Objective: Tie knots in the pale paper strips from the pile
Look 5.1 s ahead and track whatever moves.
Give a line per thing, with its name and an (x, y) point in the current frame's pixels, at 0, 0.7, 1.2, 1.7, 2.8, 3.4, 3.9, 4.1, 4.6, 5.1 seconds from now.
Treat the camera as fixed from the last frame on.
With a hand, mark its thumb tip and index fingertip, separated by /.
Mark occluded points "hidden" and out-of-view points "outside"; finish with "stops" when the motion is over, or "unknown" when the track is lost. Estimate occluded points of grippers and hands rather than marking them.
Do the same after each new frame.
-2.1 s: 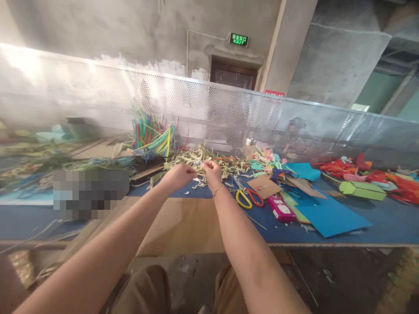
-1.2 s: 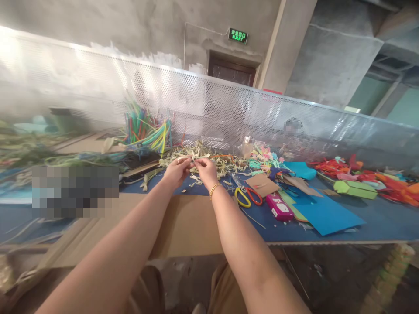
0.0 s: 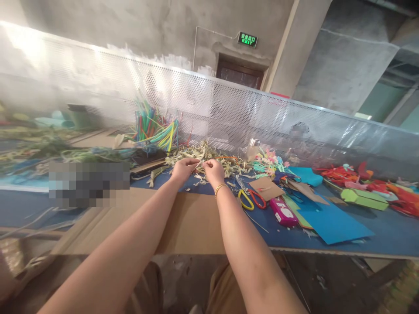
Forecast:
left hand: (202, 164)/(200, 163) (201, 162)/(196, 161) (197, 159)/(192, 161) (198, 159)/(193, 159) (199, 159)/(198, 160) (201, 161)/(200, 159) (198, 161)/(194, 161) (199, 161)/(195, 160) (199, 166)/(197, 163) (202, 163)/(201, 158)

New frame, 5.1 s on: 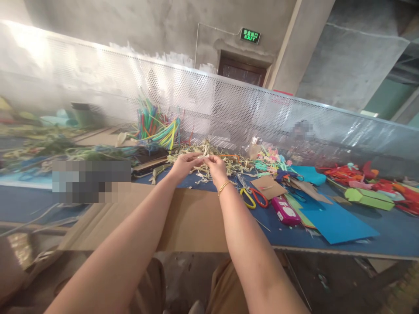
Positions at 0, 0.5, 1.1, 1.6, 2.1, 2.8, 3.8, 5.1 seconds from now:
pale paper strip: (205, 157) (201, 160) (198, 160) (199, 159) (199, 160) (199, 158) stops
left hand: (203, 161)/(203, 156) (203, 160)/(202, 158) (199, 160)/(197, 160) (200, 160)/(199, 159) (202, 161)/(201, 157) (200, 160)/(198, 158) (198, 161)/(197, 161) (196, 157)/(194, 155)
right hand: (204, 157)/(206, 160) (201, 160)/(203, 161) (200, 163)/(197, 159) (199, 159)/(200, 162) (200, 158)/(201, 163) (201, 157)/(203, 157) (196, 158)/(197, 160) (201, 156)/(200, 158)

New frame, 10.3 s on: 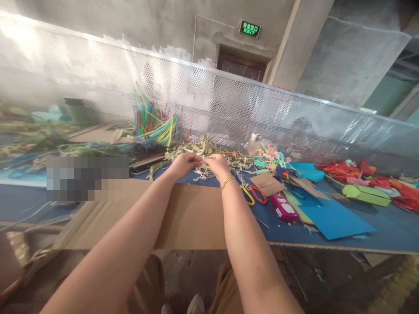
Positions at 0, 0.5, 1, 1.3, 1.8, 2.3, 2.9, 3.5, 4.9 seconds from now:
pale paper strip: (203, 159) (205, 157) (205, 159) (202, 156) (197, 155) (193, 150) (194, 152) (194, 154) (204, 157)
left hand: (204, 166)/(202, 164) (207, 162)/(205, 166) (208, 165)/(207, 168) (202, 157)/(200, 155) (202, 155)/(200, 154) (195, 151)/(191, 151) (197, 153)/(192, 155) (197, 155)/(197, 154) unknown
right hand: (202, 161)/(203, 163) (204, 155)/(206, 161) (205, 151)/(205, 156) (206, 150)/(206, 160) (199, 156)/(200, 161) (194, 157)/(193, 160) (192, 157)/(192, 163) (191, 162)/(192, 167) (204, 153)/(205, 156)

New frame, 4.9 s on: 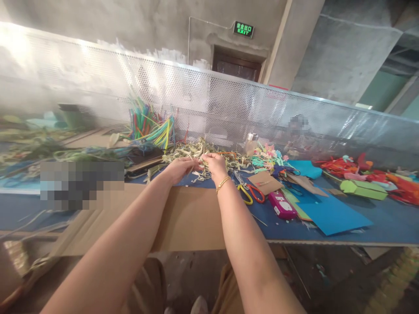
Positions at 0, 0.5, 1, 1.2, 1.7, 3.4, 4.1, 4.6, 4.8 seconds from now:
pale paper strip: (201, 159) (199, 157) (199, 159) (200, 161) (202, 160) (189, 158) (192, 155) (197, 154) (199, 154)

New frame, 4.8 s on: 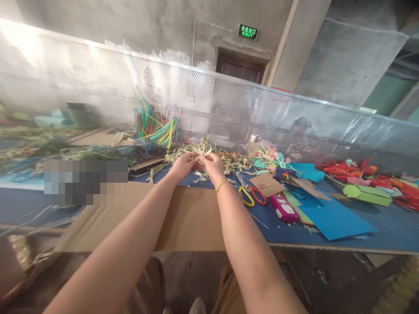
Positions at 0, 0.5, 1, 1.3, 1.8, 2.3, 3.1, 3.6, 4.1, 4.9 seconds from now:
pale paper strip: (202, 154) (205, 156) (206, 156) (205, 156) (203, 158) (200, 158) (203, 163) stops
left hand: (203, 160)/(201, 156) (206, 163)/(200, 167) (206, 164)/(201, 168) (205, 161)/(201, 162) (205, 162)/(202, 161) (202, 157)/(201, 164) (203, 165)/(204, 170) (205, 164)/(199, 173) (204, 165)/(198, 169) (202, 165)/(201, 168)
right hand: (200, 157)/(200, 157) (203, 157)/(204, 156) (204, 156)/(204, 155) (204, 158)/(204, 156) (200, 159)/(201, 158) (196, 158)/(196, 161) (202, 163)/(202, 167) stops

